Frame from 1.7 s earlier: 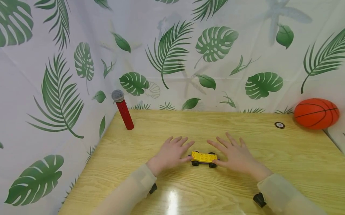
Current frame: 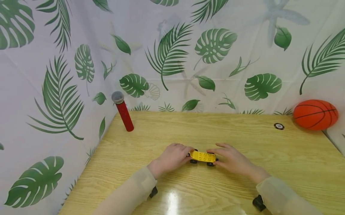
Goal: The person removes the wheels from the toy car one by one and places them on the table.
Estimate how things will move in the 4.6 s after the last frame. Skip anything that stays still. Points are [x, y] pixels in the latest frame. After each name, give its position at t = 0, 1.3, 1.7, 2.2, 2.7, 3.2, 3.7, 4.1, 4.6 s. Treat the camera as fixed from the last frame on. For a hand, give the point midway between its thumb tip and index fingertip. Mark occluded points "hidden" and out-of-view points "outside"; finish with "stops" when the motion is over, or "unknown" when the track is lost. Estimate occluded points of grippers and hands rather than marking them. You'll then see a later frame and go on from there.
yellow and blue toy car: [203, 157] [204, 142] [204, 140] [204, 137] [203, 137] [201, 137] stops
black toy wheel: [195, 150] [196, 133] [195, 131] [195, 129] [195, 128] [194, 128] [196, 125] [197, 126] [200, 125]
black toy wheel: [211, 153] [214, 136] [213, 134] [213, 132] [213, 133] [212, 135] [212, 137] [211, 139] [211, 141]
left hand: [196, 150] [197, 138] [196, 136] [195, 132] [196, 133] [194, 131] [195, 128] [197, 128] [199, 127]
right hand: [212, 153] [217, 139] [215, 138] [216, 137] [216, 137] [214, 136] [213, 135] [210, 137] [208, 138]

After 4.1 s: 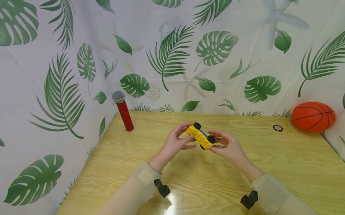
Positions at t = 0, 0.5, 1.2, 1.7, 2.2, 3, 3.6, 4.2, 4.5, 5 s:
yellow and blue toy car: [200, 137] [200, 136] [199, 137] [199, 138] [201, 141] [204, 146] [204, 150] [204, 151] stops
black toy wheel: [197, 126] [200, 125] [200, 126] [199, 127] [203, 131] [208, 136] [208, 140] [209, 141] stops
black toy wheel: [211, 139] [211, 141] [209, 143] [207, 145] [207, 150] [208, 157] [207, 160] [207, 162] stops
left hand: [197, 128] [199, 128] [200, 129] [201, 130] [203, 132] [206, 135] [206, 139] [207, 140] stops

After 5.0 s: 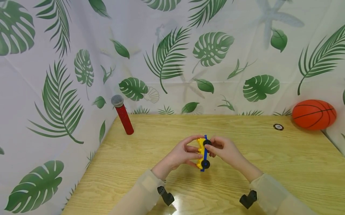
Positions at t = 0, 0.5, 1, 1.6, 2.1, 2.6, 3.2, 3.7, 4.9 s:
black toy wheel: [207, 144] [208, 147] [208, 147] [208, 147] [208, 147] [208, 144] [210, 142] [212, 142] [215, 140]
right hand: [209, 143] [211, 147] [211, 146] [211, 146] [210, 148] [210, 144] [213, 142] [212, 138] [216, 137]

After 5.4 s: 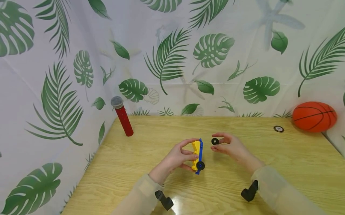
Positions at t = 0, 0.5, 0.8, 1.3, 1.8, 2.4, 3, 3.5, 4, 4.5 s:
yellow and blue toy car: [198, 156] [196, 155] [196, 156] [196, 156] [196, 156] [196, 156] [193, 150] [191, 146] [189, 143] [189, 141]
black toy wheel: [215, 142] [215, 143] [215, 144] [216, 147] [216, 148] [217, 149] [217, 149] [217, 149] hidden hidden
black toy wheel: [201, 166] [199, 165] [199, 165] [199, 166] [199, 165] [198, 165] [197, 159] [196, 155] [194, 152] [194, 149]
left hand: [202, 144] [201, 144] [200, 144] [200, 144] [200, 144] [199, 144] [197, 139] [195, 137] [191, 134] [191, 132]
right hand: [216, 137] [216, 140] [216, 141] [218, 144] [218, 145] [220, 145] [221, 143] [220, 136] [212, 137] [206, 140]

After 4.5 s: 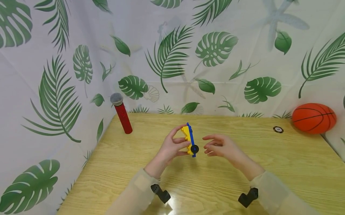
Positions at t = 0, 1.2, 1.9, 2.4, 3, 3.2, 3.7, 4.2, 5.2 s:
yellow and blue toy car: [190, 140] [193, 140] [196, 142] [197, 144] stops
black toy wheel: [195, 149] [199, 150] [202, 151] [204, 153] [204, 154] [204, 154] [204, 154] [205, 154] [206, 151]
left hand: [192, 131] [196, 132] [199, 134] [201, 135] stops
right hand: [207, 139] [203, 145] [204, 147] [206, 148] [206, 150] [205, 150] [207, 150] [208, 150] [208, 148]

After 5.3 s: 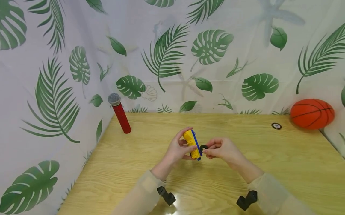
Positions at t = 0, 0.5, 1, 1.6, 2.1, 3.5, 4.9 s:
black toy wheel: [204, 149] [205, 146] [208, 144] [214, 142] [220, 141] [229, 142] [230, 147]
right hand: [207, 146] [206, 142] [210, 141] [216, 139] [222, 137] [229, 139] [232, 143]

